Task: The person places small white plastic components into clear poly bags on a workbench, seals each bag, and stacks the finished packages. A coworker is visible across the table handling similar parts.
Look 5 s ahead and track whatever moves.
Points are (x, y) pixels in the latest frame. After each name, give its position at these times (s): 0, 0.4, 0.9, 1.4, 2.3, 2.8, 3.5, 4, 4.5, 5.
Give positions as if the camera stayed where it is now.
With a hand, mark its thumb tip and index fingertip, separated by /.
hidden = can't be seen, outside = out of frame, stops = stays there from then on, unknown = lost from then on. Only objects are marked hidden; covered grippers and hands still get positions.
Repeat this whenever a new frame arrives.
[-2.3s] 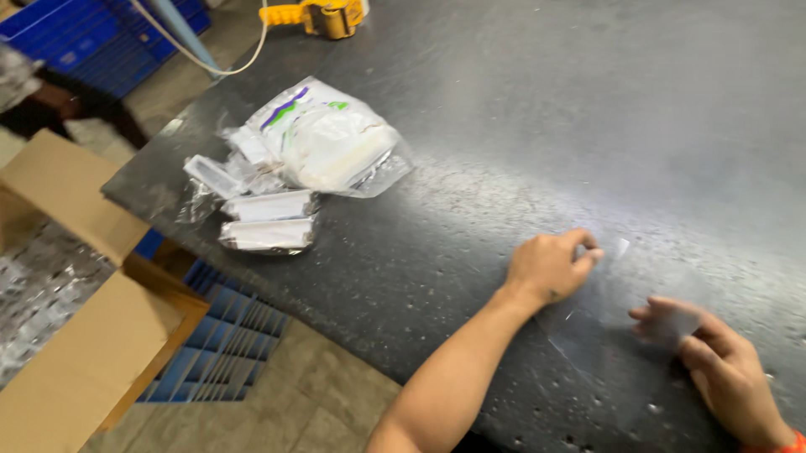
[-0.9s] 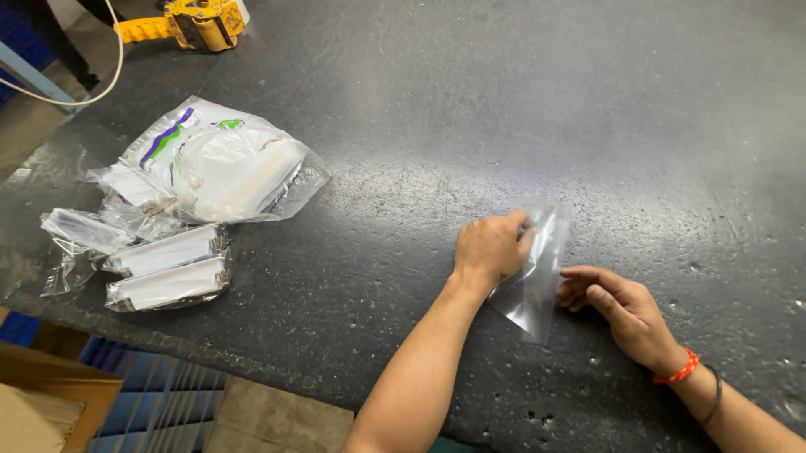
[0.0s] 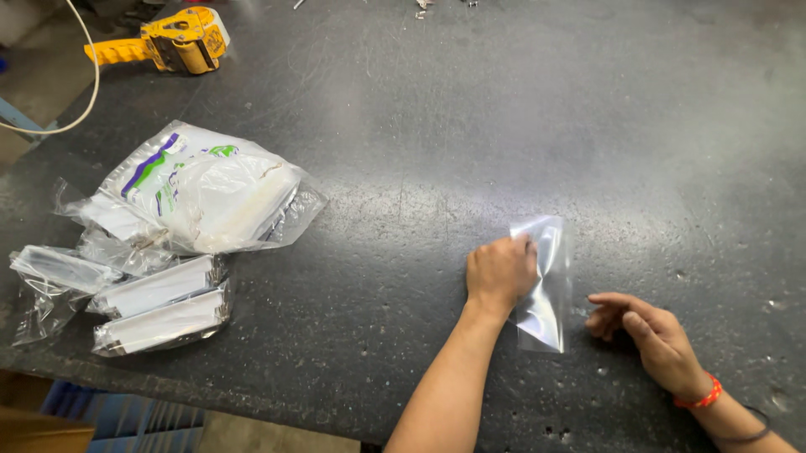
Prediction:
clear poly bag: (539, 284) (511, 307) (503, 285) (499, 303) (468, 307) (457, 292) (470, 288) (481, 311) stops
left hand: (532, 248)/(524, 248) (503, 250)/(503, 229) (488, 249)/(490, 228) (568, 262)/(532, 223) (513, 243)/(480, 218) (505, 243)/(500, 228) (513, 253)/(504, 260) (531, 271)/(512, 283) (502, 254)/(494, 244) (506, 251)/(506, 243)
right hand: (629, 316)/(596, 300) (604, 309)/(571, 298) (576, 278)/(541, 270) (608, 265)/(548, 264) (533, 291)/(523, 283) (518, 263)/(510, 259) (521, 271)/(518, 279) (523, 289)/(528, 287) (525, 269)/(535, 271) (524, 266)/(521, 265)

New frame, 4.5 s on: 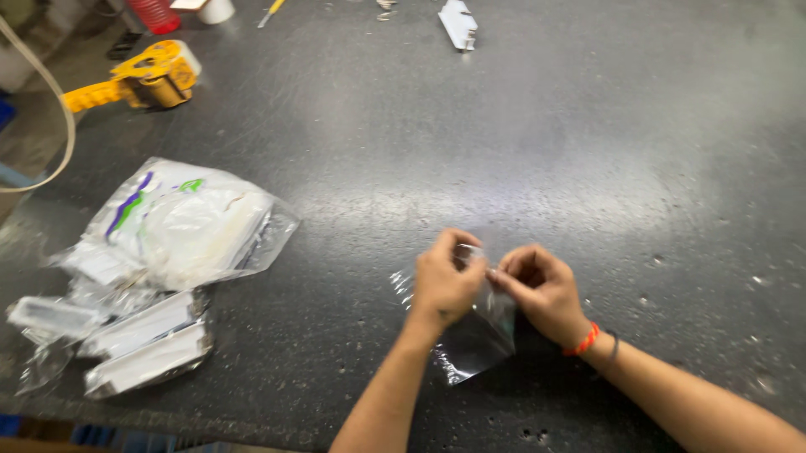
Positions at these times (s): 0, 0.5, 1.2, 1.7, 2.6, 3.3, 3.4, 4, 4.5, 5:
clear poly bag: (460, 315) (460, 310) (424, 323) (471, 267) (477, 240) (460, 233) (458, 228) (474, 265) (468, 247) (457, 242)
white plastic component: (458, 24) (458, 24) (458, 24) (458, 24) (458, 24) (458, 24) (458, 24) (454, 20) (478, 84) (586, 289)
left hand: (479, 254)/(470, 245) (481, 252)/(481, 244) (481, 263)/(484, 246) (546, 309)/(564, 295) (541, 293)/(547, 277) (477, 272)/(489, 249) (476, 269)/(485, 239) (508, 286)/(506, 272) (491, 283)/(496, 265) (473, 254)/(482, 233)
right hand: (505, 267)/(515, 268) (505, 263)/(502, 262) (499, 300)/(483, 286) (492, 311)/(475, 269) (437, 275)/(452, 208) (519, 262)/(519, 257) (520, 168)/(525, 157) (456, 68)/(475, 24) (496, 112)/(512, 100) (627, 313)/(635, 290)

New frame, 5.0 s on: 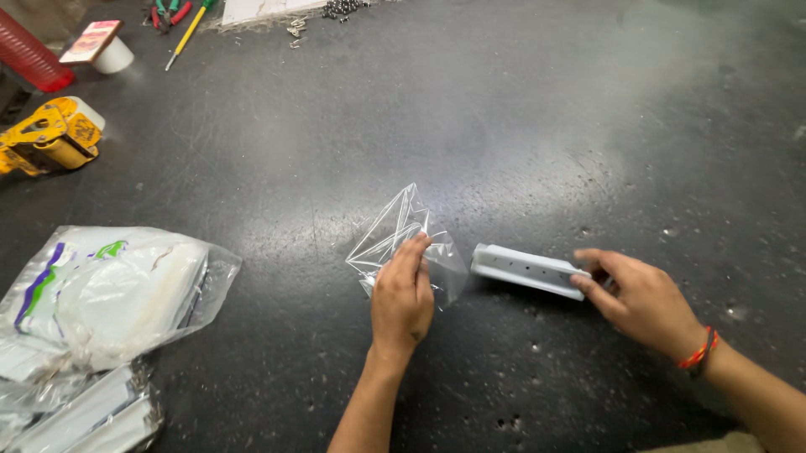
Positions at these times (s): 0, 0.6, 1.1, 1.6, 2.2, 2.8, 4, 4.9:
clear poly bag: (405, 252) (401, 267) (423, 269) (423, 274) (441, 273) (436, 280) (452, 302) (440, 293)
white plastic component: (529, 272) (538, 246) (531, 224) (580, 358) (522, 366) (523, 387) (461, 290) (431, 269)
left hand: (423, 260)/(428, 238) (434, 273)/(437, 251) (455, 265)/(456, 246) (465, 276)/(468, 258) (487, 290)/(491, 272) (483, 291)/(487, 275) (438, 358)/(429, 347) (408, 380)/(397, 352)
right hand: (572, 285)/(575, 262) (558, 292)/(553, 263) (503, 259)/(527, 238) (646, 365)/(621, 349) (545, 419)/(542, 399) outside/(547, 434) (455, 344)/(449, 325) (536, 344)/(528, 304)

